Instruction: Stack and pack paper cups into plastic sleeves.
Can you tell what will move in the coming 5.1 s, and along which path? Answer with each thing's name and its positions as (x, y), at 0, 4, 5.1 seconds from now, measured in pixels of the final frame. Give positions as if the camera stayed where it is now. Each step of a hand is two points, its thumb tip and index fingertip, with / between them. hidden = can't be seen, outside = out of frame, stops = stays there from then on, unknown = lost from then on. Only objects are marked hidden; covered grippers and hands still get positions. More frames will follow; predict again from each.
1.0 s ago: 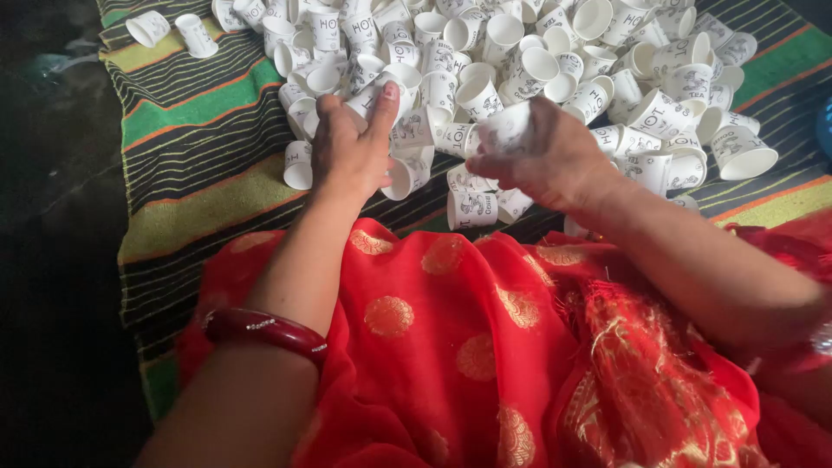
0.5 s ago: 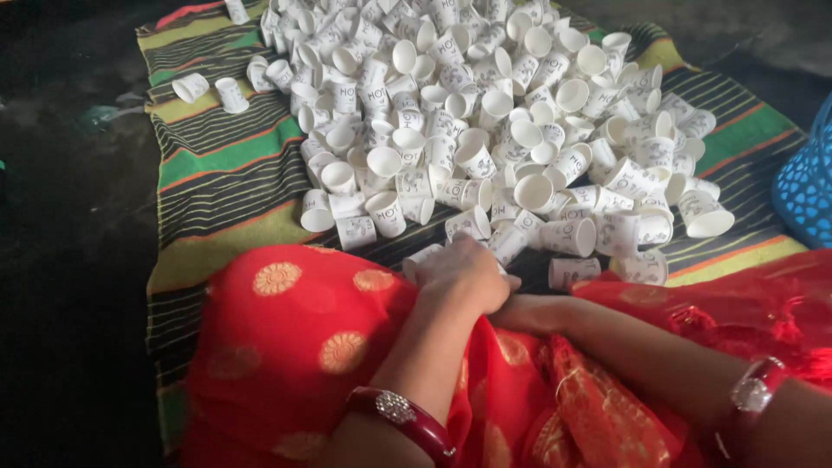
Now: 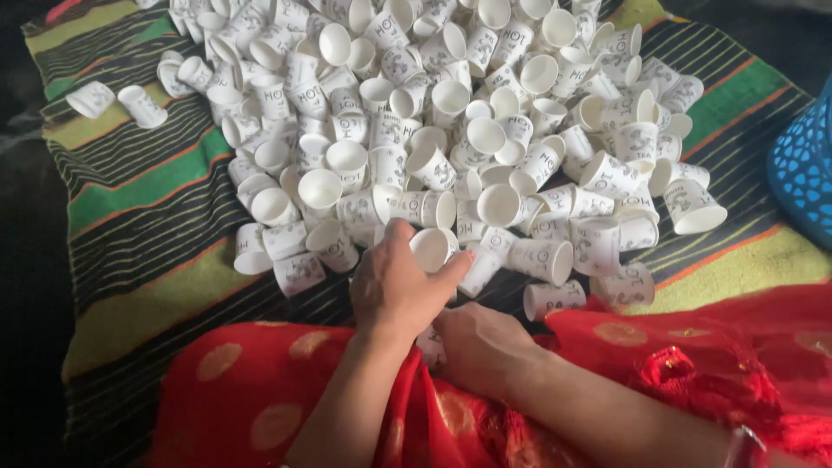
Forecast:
stack of nested paper cups: (433, 250) (460, 285) (432, 244)
left hand: (471, 266)/(414, 247) (437, 203)/(467, 219) (385, 177)/(406, 204)

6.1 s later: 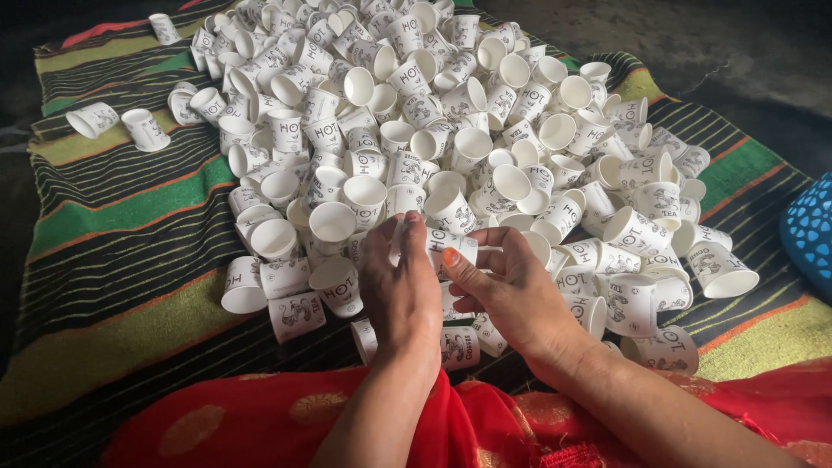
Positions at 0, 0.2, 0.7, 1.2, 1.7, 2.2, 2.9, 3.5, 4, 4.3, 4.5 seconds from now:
stack of nested paper cups: (400, 244) (423, 246) (416, 242) (418, 242) (411, 242) (409, 242) (405, 241) (415, 236) (399, 235) stops
white printed paper cup: (452, 302) (452, 302) (452, 302) (453, 315) (475, 256) (480, 222) (459, 225) (431, 238) hidden hidden hidden
white printed paper cup: (458, 347) (458, 347) (458, 347) (458, 347) (458, 347) (458, 347) (458, 347) (458, 347) (446, 336) (440, 330) (442, 321)
left hand: (412, 217)/(404, 218) (422, 218)/(422, 225) (387, 211)/(391, 222) (390, 209)/(393, 222) (386, 212)/(384, 221) (389, 219)/(380, 229) (387, 218)/(390, 218) (404, 213)/(391, 216) (376, 214)/(358, 214) stops
right hand: (452, 254)/(466, 244) (448, 263)/(469, 247) (453, 334)/(463, 269) (444, 327)/(442, 295) (459, 285)/(472, 231) (463, 224)/(494, 209) (465, 226)/(481, 216) (431, 273)/(454, 245) (419, 368)/(398, 314) (445, 342)/(431, 301) (445, 309)/(441, 282)

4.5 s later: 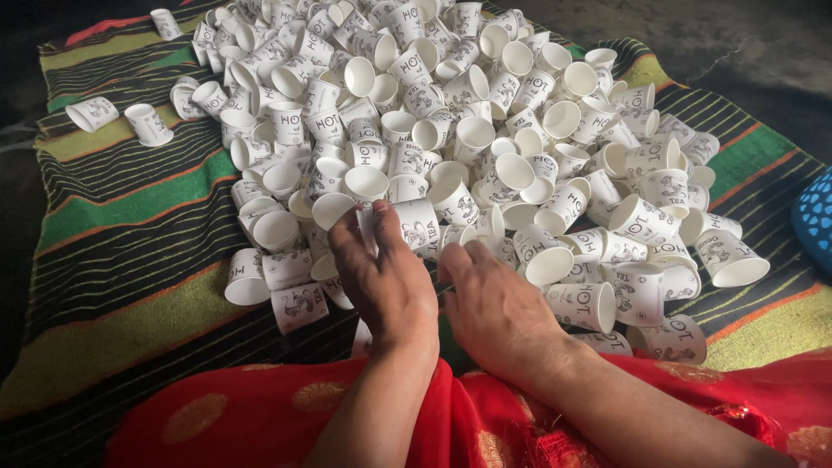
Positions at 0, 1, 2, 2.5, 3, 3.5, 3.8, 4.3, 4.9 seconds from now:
stack of nested paper cups: (403, 227) (397, 228) (418, 236) (409, 232) (408, 234) (398, 228) (382, 231) (390, 237) (420, 241)
white printed paper cup: (444, 312) (449, 260) (440, 239) hidden hidden hidden hidden hidden hidden
white printed paper cup: hidden hidden hidden hidden hidden (464, 253) (485, 211) (453, 222) (439, 243)
left hand: (380, 206)/(363, 205) (377, 206)/(358, 209) (413, 205)/(391, 215) (401, 201)/(374, 205) (401, 205)/(377, 212) (389, 201)/(360, 202) (362, 205)/(349, 219) (390, 206)/(378, 211) (410, 207)/(404, 214)
right hand: (448, 301)/(445, 275) (427, 281)/(462, 220) (439, 267)/(450, 192) (484, 359)/(471, 309) (475, 328)/(464, 326) (471, 277)/(455, 226) (450, 232)/(503, 181) (431, 240)/(471, 192) (429, 282)/(461, 214)

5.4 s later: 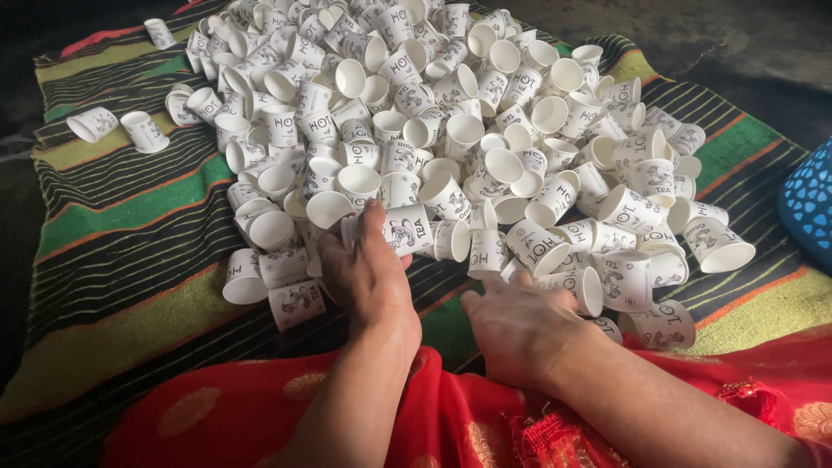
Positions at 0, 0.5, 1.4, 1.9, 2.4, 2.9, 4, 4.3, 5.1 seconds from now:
stack of nested paper cups: (391, 233) (396, 235) (397, 232) (403, 231) (413, 230) (418, 227) (410, 216) stops
white printed paper cup: hidden hidden (545, 229) (522, 256) (518, 193) (482, 193) hidden hidden hidden
white printed paper cup: (487, 254) (487, 254) (487, 254) (487, 254) (487, 254) (487, 254) (465, 280) (472, 290) (464, 261)
left hand: (372, 203)/(361, 215) (379, 204)/(369, 218) (373, 202)/(362, 215) (377, 204)/(369, 214) (389, 204)/(377, 218) (398, 201)/(389, 216) (385, 193)/(372, 214) stops
right hand: (485, 373)/(478, 315) (523, 359)/(506, 324) (534, 271)/(558, 182) (503, 298)/(521, 231) (486, 210)/(518, 165) (482, 179)/(512, 178) (453, 275)/(475, 239) (463, 281)/(470, 271) (461, 296)/(472, 237)

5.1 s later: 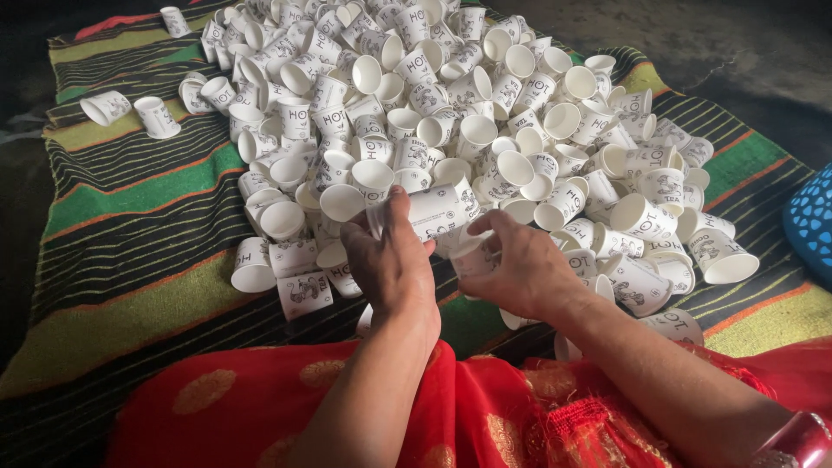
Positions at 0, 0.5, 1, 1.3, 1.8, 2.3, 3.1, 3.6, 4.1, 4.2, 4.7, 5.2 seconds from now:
stack of nested paper cups: (417, 213) (407, 214) (412, 212) (417, 210) (438, 215) (434, 213) (427, 211) (427, 210) (427, 211) (427, 211) (416, 203) (423, 198)
white printed paper cup: (474, 257) (493, 205) (487, 194) (485, 190) (457, 207) hidden hidden hidden hidden hidden hidden hidden
white printed paper cup: hidden hidden hidden hidden hidden (476, 250) (505, 201) (509, 182) (495, 178) (492, 178) (451, 191) hidden
left hand: (397, 191)/(379, 209) (382, 190)/(366, 214) (387, 189)/(374, 213) (388, 187)/(382, 210) (410, 186)/(400, 207) (419, 188)/(393, 209) (413, 186)/(388, 208) (413, 187)/(386, 211) (412, 188)/(387, 211) (412, 187)/(387, 211) (407, 180)/(383, 205) (402, 178)/(375, 205)
right hand: (466, 293)/(478, 237) (476, 206)/(513, 189) (478, 192)/(509, 163) (476, 190)/(493, 160) (449, 219)/(465, 178) (456, 277)/(475, 257) (492, 224)/(501, 182) (493, 176)/(518, 170) (495, 171)/(513, 168) (493, 172)/(511, 171) (453, 210)/(476, 179) (458, 238)/(465, 220)

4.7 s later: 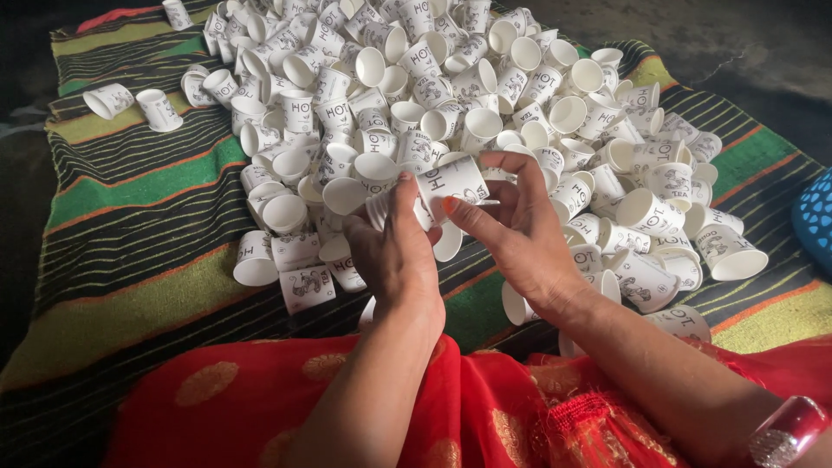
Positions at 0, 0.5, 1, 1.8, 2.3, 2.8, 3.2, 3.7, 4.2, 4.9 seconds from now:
stack of nested paper cups: (419, 198) (425, 193) (429, 194) (431, 198) (430, 193) (428, 192) (426, 194) (455, 180) (501, 167) (497, 173)
white printed paper cup: (446, 241) (446, 241) (446, 241) (460, 238) (501, 187) (537, 162) (504, 162) (474, 162) hidden hidden
white printed paper cup: (368, 312) (368, 312) (368, 312) (368, 312) (368, 312) (368, 312) (368, 312) (368, 312) (368, 312) (378, 231)
left hand: (410, 175)/(385, 200) (404, 173)/(377, 200) (408, 173)/(383, 198) (409, 173)/(384, 196) (406, 171)/(382, 195) (408, 169)/(378, 194) (411, 171)/(378, 195) (414, 170)/(443, 184) (396, 157)/(387, 192) (406, 308)/(426, 284)
right hand: (455, 205)/(479, 174) (460, 233)/(467, 216) (433, 309)/(425, 257) (449, 264)/(472, 216) (470, 201)/(501, 184) (529, 149)/(569, 140) (512, 150)/(526, 132) (446, 195)/(488, 129) (476, 172)/(497, 148) (478, 178)/(496, 155)

